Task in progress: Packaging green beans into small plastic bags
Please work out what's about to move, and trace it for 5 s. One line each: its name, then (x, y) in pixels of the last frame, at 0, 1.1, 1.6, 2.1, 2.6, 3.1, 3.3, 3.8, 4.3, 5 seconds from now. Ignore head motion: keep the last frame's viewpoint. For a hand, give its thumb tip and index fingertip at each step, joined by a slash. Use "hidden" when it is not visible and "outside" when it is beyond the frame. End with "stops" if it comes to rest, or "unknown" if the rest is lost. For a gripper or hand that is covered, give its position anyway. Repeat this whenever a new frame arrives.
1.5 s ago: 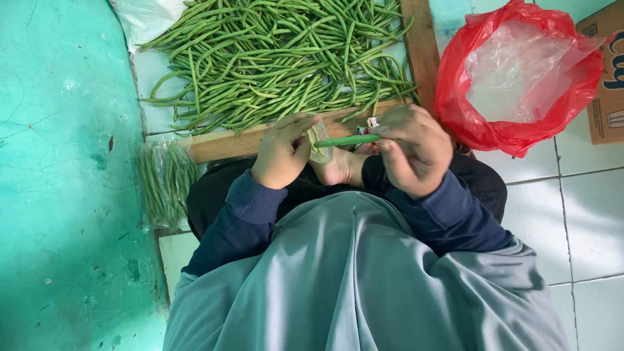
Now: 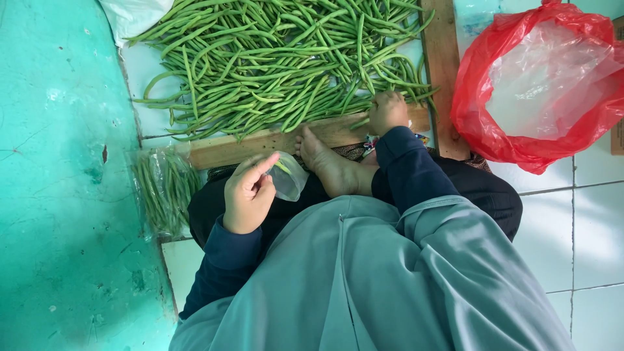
small clear plastic bag: (289, 177) (292, 188) (310, 185) (308, 195) (305, 191) (294, 170) (293, 168) (293, 164) (308, 175) (293, 181)
curved green bean: hidden hidden (394, 135) (337, 219) hidden hidden hidden hidden hidden hidden
long green bean: hidden hidden hidden hidden hidden hidden hidden hidden (396, 88) (345, 207)
left hand: (266, 177)/(276, 157) (268, 189)/(277, 168) (294, 181)/(307, 161) (295, 187)/(307, 168) (290, 189)/(305, 172) (275, 175)/(289, 155) (275, 175)/(287, 155) (286, 177)/(289, 152) (298, 180)/(303, 159) (280, 171)/(285, 148)
right hand: (375, 105)/(374, 100) (361, 122)/(369, 108) (448, 139)/(456, 134) (372, 207)/(374, 195) (355, 160)/(362, 148) (354, 122)/(354, 117) (357, 94)/(357, 90) (358, 79)/(360, 75) (428, 95)/(429, 91) (397, 260)/(406, 260)

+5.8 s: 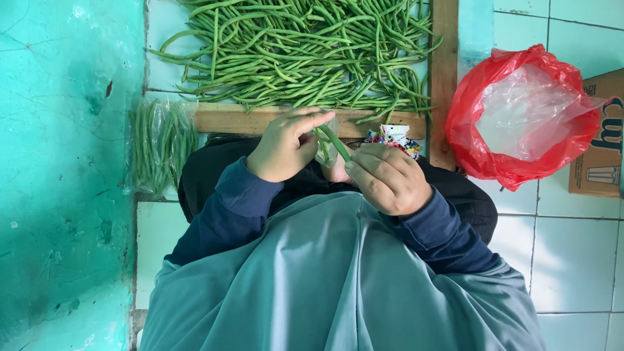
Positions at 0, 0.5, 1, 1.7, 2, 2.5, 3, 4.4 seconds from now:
small clear plastic bag: (327, 143) (329, 162) (340, 152) (385, 162) (395, 149) (350, 122) (339, 129) (329, 155)
left hand: (313, 136)/(333, 111) (319, 158)/(338, 139) (324, 151)/(331, 128) (344, 187)/(340, 180) (344, 183)/(345, 174) (342, 167)/(342, 157) (336, 158)/(338, 148) (342, 185)/(342, 175)
right hand: (355, 172)/(346, 165) (325, 162)/(327, 153) (340, 173)/(342, 164) (423, 142)/(425, 141) (459, 150)/(480, 91) (354, 161)/(355, 153) (348, 161)/(348, 157) (335, 163)/(342, 163)

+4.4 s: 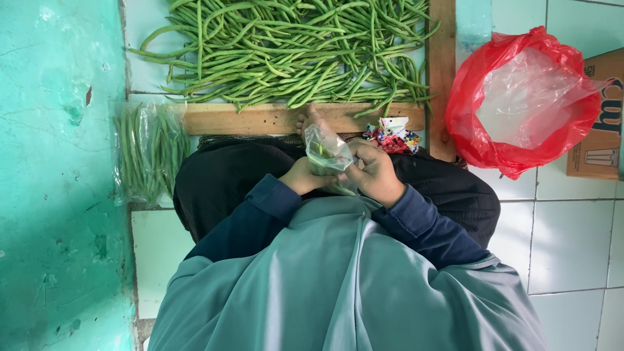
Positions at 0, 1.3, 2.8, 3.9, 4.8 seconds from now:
small clear plastic bag: (328, 152) (290, 96) (321, 127) (275, 99) (272, 87)
left hand: (343, 182)/(341, 171) (300, 111)/(297, 110) (308, 142)/(307, 138) (289, 119)/(283, 117) (285, 108)/(281, 106)
right hand: (334, 162)/(343, 161) (338, 57)/(333, 56) (396, 158)/(420, 156) (371, 77)/(370, 71) (347, 90)/(345, 87)

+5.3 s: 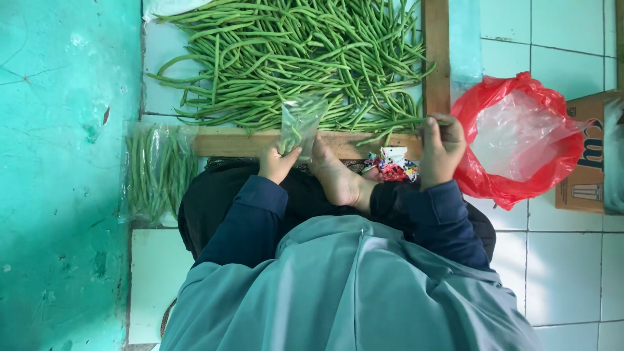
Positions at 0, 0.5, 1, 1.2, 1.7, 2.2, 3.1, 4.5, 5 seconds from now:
small clear plastic bag: (300, 125) (305, 142) (317, 155) (319, 159) (334, 171) (367, 172) (352, 176) (372, 200) (368, 193)
long green bean: (395, 123) (405, 155) (347, 167) (331, 158) hidden hidden hidden hidden hidden
left hand: (300, 148)/(294, 145) (300, 159)/(301, 154) (317, 166)/(311, 153) (320, 170)/(316, 160) (325, 184)/(322, 166) (338, 180)/(341, 170) (352, 180)/(348, 172) (370, 193)/(368, 191) (358, 182)/(361, 181)
right hand: (429, 119)/(433, 116) (498, 193)/(490, 180) (378, 172)/(375, 163) (358, 163)/(357, 152) (366, 169)/(370, 164) (403, 194)/(405, 190) (358, 182)/(366, 173) (397, 187)/(400, 185) (396, 186)/(403, 186)

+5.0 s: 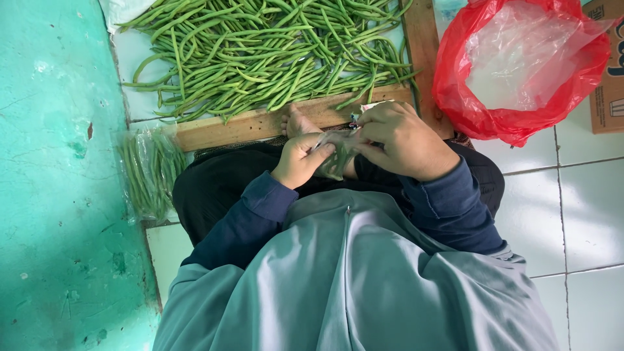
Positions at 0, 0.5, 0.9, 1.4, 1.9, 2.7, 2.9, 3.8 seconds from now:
small clear plastic bag: (336, 156) (337, 151) (337, 147) (336, 129) (348, 121) (326, 105) (318, 103) (305, 95)
left hand: (330, 147)/(334, 145) (334, 119)/(343, 121) (331, 125)/(343, 119) (324, 98)/(328, 97) (337, 144)/(338, 133) (315, 122)/(310, 118) (311, 120)/(306, 117) (317, 132)/(306, 109)
right hand: (358, 143)/(366, 141) (342, 134)/(346, 116) (345, 123)/(349, 120) (346, 102)/(347, 101) (357, 81)/(362, 85) (336, 122)/(337, 100) (329, 137)/(327, 112) (328, 150)/(327, 125)

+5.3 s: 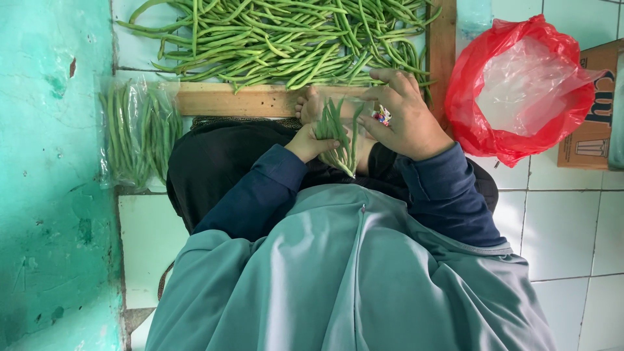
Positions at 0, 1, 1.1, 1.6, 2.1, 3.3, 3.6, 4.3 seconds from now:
small clear plastic bag: (339, 134) (330, 106) (312, 105) (296, 94) (304, 87) (345, 122) (356, 159) (332, 158)
left hand: (346, 147)/(346, 132) (294, 103)/(326, 99) (274, 93)/(306, 90) (270, 91)/(291, 89) (297, 99)/(302, 88) (346, 150)/(349, 148) (344, 166)/(344, 142) (322, 163)/(317, 159)
right hand: (361, 116)/(363, 96) (364, 121)/(373, 122) (350, 135)/(360, 133) (362, 116)/(372, 105) (383, 85)/(375, 82) (375, 115)/(374, 111) (371, 157)/(369, 160) (337, 174)/(341, 144)

